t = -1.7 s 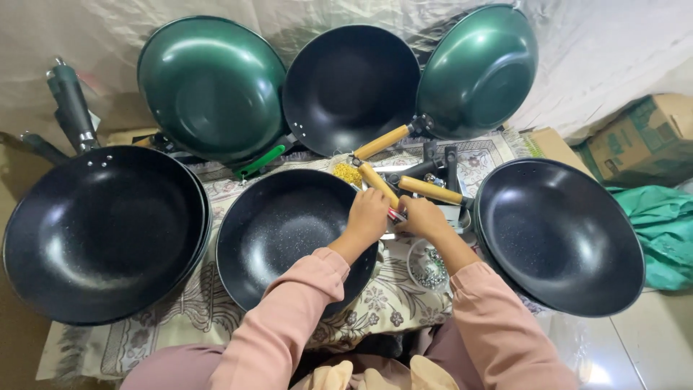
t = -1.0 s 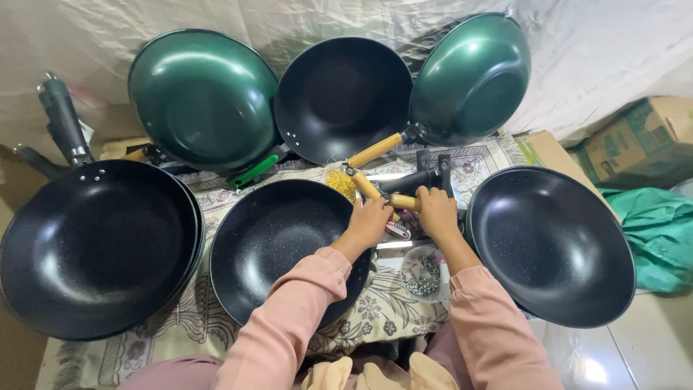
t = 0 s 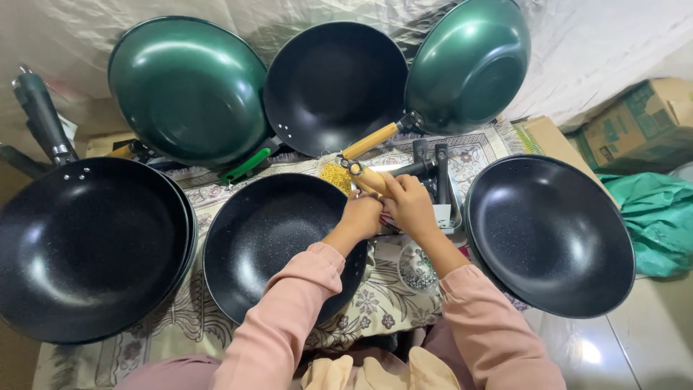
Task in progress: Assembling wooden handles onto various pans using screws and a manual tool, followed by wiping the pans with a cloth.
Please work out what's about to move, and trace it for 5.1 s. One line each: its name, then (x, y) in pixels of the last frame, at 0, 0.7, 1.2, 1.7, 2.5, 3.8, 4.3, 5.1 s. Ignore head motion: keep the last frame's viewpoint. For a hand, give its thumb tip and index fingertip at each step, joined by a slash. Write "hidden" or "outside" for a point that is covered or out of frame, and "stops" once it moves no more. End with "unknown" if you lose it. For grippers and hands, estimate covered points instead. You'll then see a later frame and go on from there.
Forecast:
green wok with black interior, no handle: (281, 247) (281, 247) (281, 247) (281, 247) (281, 247) (283, 253) (281, 252) (288, 270)
wooden handle with square metal bracket: (379, 183) (405, 205) (392, 212) stops
shiny metal handle socket bracket: hidden hidden hidden (420, 175) (348, 256) (359, 242) (354, 253) (339, 271)
left hand: (373, 222)/(378, 214) (396, 197)/(395, 194) (413, 195)/(417, 186) (409, 194)/(417, 167) (341, 271)/(339, 257) (354, 301)/(348, 279) (338, 301)/(340, 290) (290, 289)/(280, 292)
right hand: (380, 197)/(383, 177) (422, 194)/(421, 189) (427, 198)/(424, 187) (417, 180)/(429, 175) (350, 251)/(345, 239) (370, 245)/(362, 243) (360, 254)/(356, 255) (338, 262)/(329, 263)

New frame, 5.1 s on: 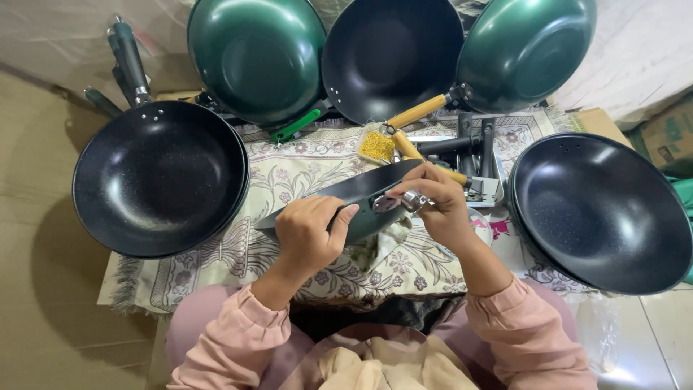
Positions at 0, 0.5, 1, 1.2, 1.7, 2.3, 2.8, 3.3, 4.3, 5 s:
green wok with black interior, no handle: (346, 202) (345, 200) (343, 201) (341, 202) (341, 204) (337, 203) (329, 205) stops
shiny metal handle socket bracket: (398, 202) (389, 208) (382, 207) (380, 206) (377, 212) (367, 211) (356, 211) (358, 214) stops
left hand: (359, 204)/(346, 210) (358, 202)/(346, 209) (357, 205)/(344, 211) (354, 204)/(343, 213) (353, 209)/(340, 214) (353, 217)/(333, 219) (344, 217)/(322, 218) (346, 219)/(324, 218) stops
right hand: (398, 193)/(391, 193) (390, 196)/(381, 196) (390, 188)/(384, 195) (390, 192)/(383, 196) (382, 194)/(376, 203) (377, 203)/(377, 189) (362, 222)/(364, 188) (360, 226)/(360, 195) (359, 230)/(361, 200) (359, 228)/(363, 203)

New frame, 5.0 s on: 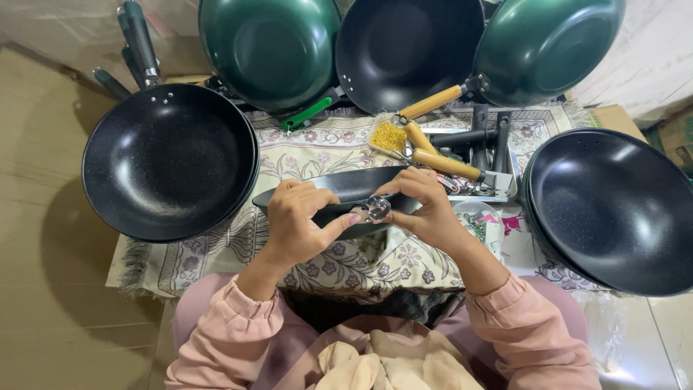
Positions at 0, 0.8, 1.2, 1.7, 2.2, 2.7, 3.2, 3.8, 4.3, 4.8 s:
shiny metal handle socket bracket: (372, 209) (374, 211) (373, 211) (372, 213) (370, 210) (371, 210) (369, 210) (359, 198) (355, 195) (353, 194)
left hand: (359, 213)/(336, 212) (360, 218)/(337, 212) (360, 218)/(338, 214) (365, 216)/(345, 214) (360, 209)/(342, 212) (363, 211)/(344, 212) (358, 211)/(342, 213) (352, 202)/(334, 203) (350, 195)/(329, 203) (347, 197)/(326, 206)
right hand: (370, 219)/(375, 195) (370, 222)/(378, 197) (369, 220)/(377, 197) (367, 223)/(375, 199) (372, 220)/(376, 194) (372, 219)/(377, 196) (372, 219)/(377, 194) (459, 184)/(463, 172) (468, 234)/(460, 225) (454, 226)/(455, 223)

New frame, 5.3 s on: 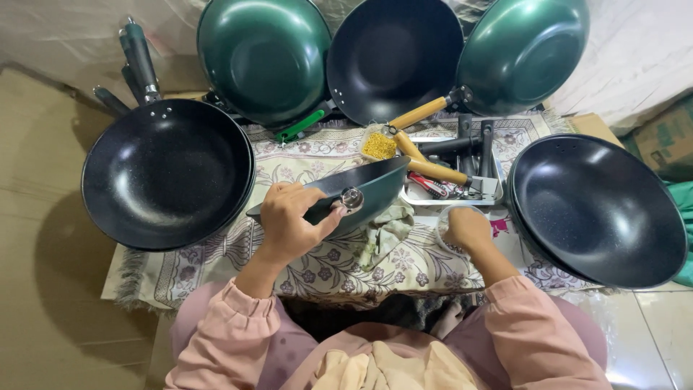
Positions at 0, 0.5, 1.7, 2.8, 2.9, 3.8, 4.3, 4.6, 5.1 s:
shiny metal handle socket bracket: (349, 200) (355, 203) (382, 233) (381, 230) (381, 228) (363, 200) (365, 196) (363, 196) (364, 190)
left hand: (345, 202)/(326, 208) (348, 206)/(332, 208) (367, 231)/(355, 229) (366, 228)/(352, 228) (367, 228)/(353, 225) (352, 210)/(337, 207) (357, 211)/(336, 214) (357, 210)/(339, 217) (360, 204)/(352, 203)
right hand: (450, 233)/(455, 226) (446, 199)/(454, 192) (372, 229)/(367, 226) (373, 216)/(365, 222) (376, 211)/(356, 215) (370, 197)/(340, 176) (377, 194)/(344, 151) (373, 193)/(343, 154) (423, 174)/(429, 153)

